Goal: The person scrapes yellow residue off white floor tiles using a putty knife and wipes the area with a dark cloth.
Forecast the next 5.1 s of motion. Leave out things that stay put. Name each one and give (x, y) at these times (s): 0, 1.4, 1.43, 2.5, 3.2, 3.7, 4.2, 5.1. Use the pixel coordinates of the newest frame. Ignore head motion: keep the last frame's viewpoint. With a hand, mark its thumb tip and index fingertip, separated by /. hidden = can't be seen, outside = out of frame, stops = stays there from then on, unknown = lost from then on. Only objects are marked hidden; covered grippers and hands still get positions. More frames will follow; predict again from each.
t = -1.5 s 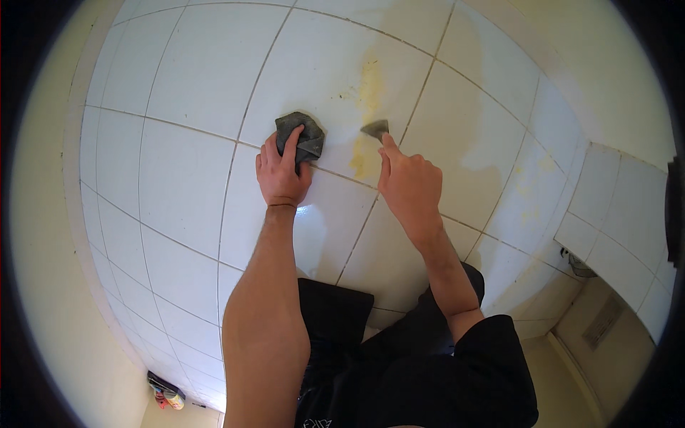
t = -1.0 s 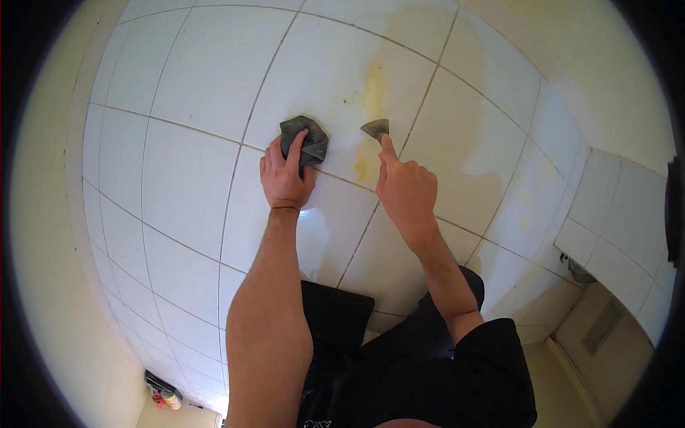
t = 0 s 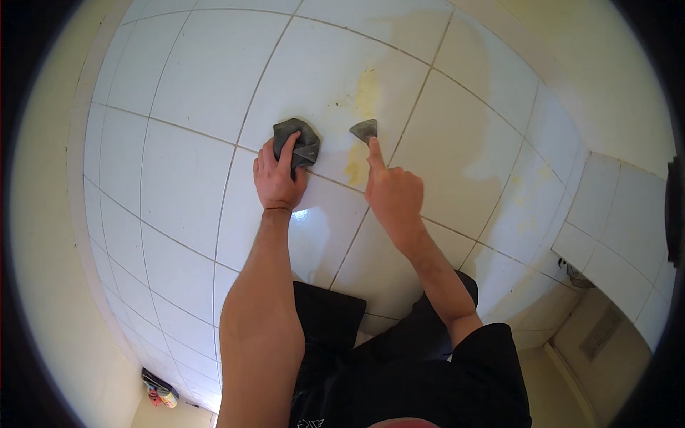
metal putty knife: (367, 133) (360, 136) (362, 131) (362, 136) (356, 142) (378, 126) (372, 128) (383, 146)
right hand: (377, 179)/(379, 146) (369, 182)/(367, 145) (372, 180)/(370, 142) (372, 177)/(373, 141) (365, 171)/(367, 145) (383, 152)/(387, 136) (381, 170)/(384, 139) (388, 171)/(387, 153)

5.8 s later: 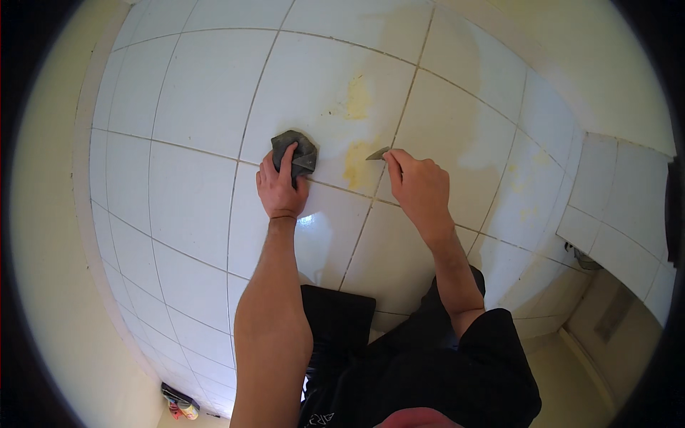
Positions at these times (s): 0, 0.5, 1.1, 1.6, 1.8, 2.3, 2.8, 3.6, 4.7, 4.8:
metal putty knife: (381, 154) (372, 124) (366, 132) (354, 127) (359, 133) (363, 125) (356, 132) (356, 126) (364, 132) (363, 122)
right hand: (389, 155)/(394, 163) (371, 155)/(375, 138) (364, 155)/(369, 142) (370, 148)/(368, 141) (364, 158)/(363, 147) (369, 153)/(372, 139) (361, 159)/(366, 138) (356, 163)/(363, 138) (367, 164)/(370, 140) (368, 158)/(372, 135)

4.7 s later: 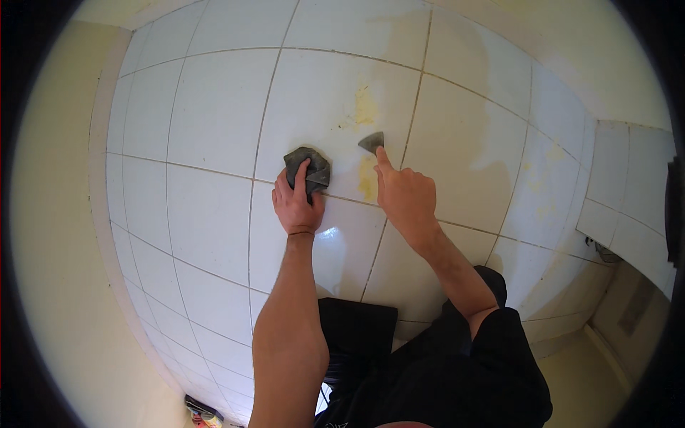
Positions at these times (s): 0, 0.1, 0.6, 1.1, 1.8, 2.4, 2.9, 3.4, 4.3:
metal putty knife: (375, 143) (372, 133) (375, 136) (381, 138) (379, 137) (370, 141) (361, 144) (353, 136) (344, 132)
right hand: (381, 175)/(381, 151) (381, 169)/(383, 146) (382, 164)/(383, 149) (386, 167)/(390, 149) (381, 170)/(385, 150) (375, 184)/(376, 154) (369, 178)/(371, 154) (352, 164)/(362, 145) (345, 182)/(354, 145)

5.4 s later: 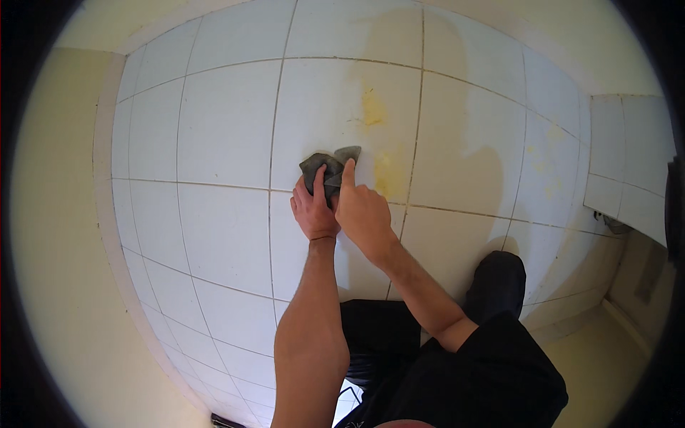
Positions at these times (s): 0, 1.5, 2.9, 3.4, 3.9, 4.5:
metal putty knife: (349, 156) (346, 148) (378, 135) (379, 150) (403, 135) (385, 156)
right hand: (345, 204)/(356, 168) (347, 192)/(354, 152) (388, 185)/(388, 149) (392, 187)/(386, 156) (414, 168)/(411, 140) (402, 200)/(393, 161)

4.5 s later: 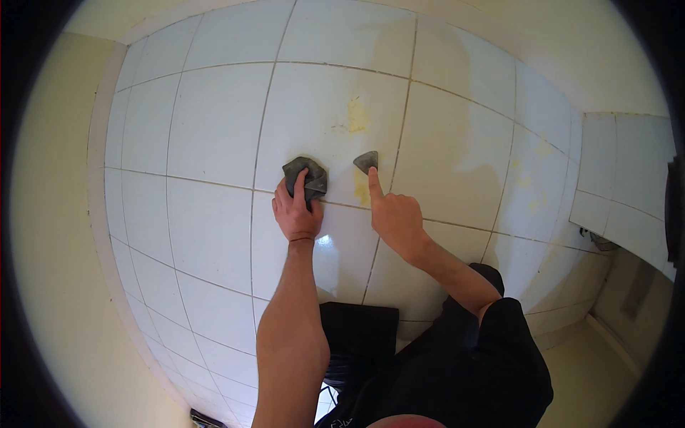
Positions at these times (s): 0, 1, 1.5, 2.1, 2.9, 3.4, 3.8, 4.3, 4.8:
metal putty knife: (368, 164) (361, 147) (352, 146) (373, 143) (366, 141) (366, 149) (362, 152) (361, 144) (363, 136)
right hand: (382, 207)/(375, 169) (367, 187)/(370, 156) (367, 192)/(365, 155) (385, 185)/(381, 151) (373, 176)/(375, 151) (378, 182)/(374, 151) (370, 179)/(372, 152) (367, 179)/(369, 153) (372, 170)/(373, 144)

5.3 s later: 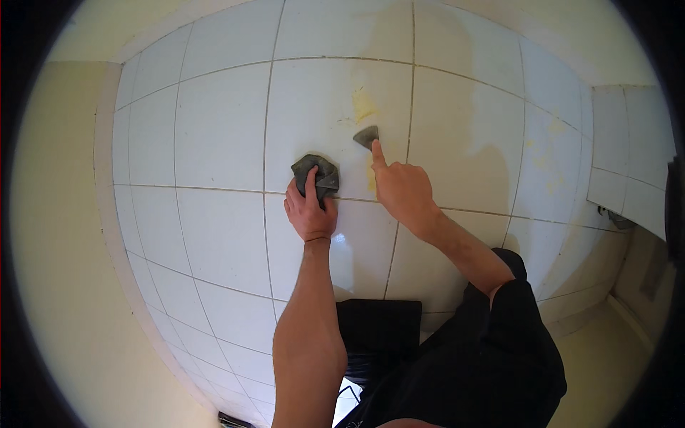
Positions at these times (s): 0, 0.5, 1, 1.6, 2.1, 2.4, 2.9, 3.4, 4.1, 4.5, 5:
right hand: (380, 170)/(380, 142) (389, 174)/(386, 146) (389, 184)/(381, 152) (367, 166)/(372, 135) (367, 163)/(367, 132) (398, 180)/(386, 143) (398, 184)/(385, 147) (395, 180)/(381, 141) (390, 180)/(380, 142) (377, 179)/(373, 147) (388, 173)/(382, 137)

